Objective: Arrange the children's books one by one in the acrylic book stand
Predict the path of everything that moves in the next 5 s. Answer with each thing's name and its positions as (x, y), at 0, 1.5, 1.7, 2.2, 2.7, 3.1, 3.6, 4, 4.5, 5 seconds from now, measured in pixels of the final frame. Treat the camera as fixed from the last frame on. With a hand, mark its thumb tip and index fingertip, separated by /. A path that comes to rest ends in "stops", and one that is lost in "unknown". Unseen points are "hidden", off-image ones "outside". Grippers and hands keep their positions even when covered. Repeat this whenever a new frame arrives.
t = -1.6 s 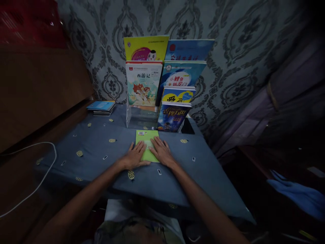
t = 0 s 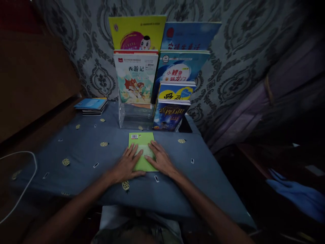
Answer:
small green children's book with a boy playing guitar on the cover: (142, 152) (138, 141) (139, 149) (139, 153) (139, 153) (139, 154) (140, 153) (140, 152) (139, 153) (139, 156)
left hand: (144, 173)/(143, 151) (123, 129)/(124, 127) (127, 137)/(126, 130) (130, 144)/(130, 138) (143, 141)/(148, 137) (148, 142)/(152, 137) (150, 172)/(158, 167) (137, 183)/(148, 175) (126, 180)/(130, 168) (129, 167)/(127, 158)
right hand: (145, 156)/(147, 144) (151, 144)/(152, 152) (150, 147)/(154, 158) (152, 152)/(149, 153) (153, 152)/(150, 154) (154, 151)/(151, 153) (156, 148)/(152, 150) (149, 155)/(147, 152) (148, 144)/(144, 139) (155, 145)/(151, 142)

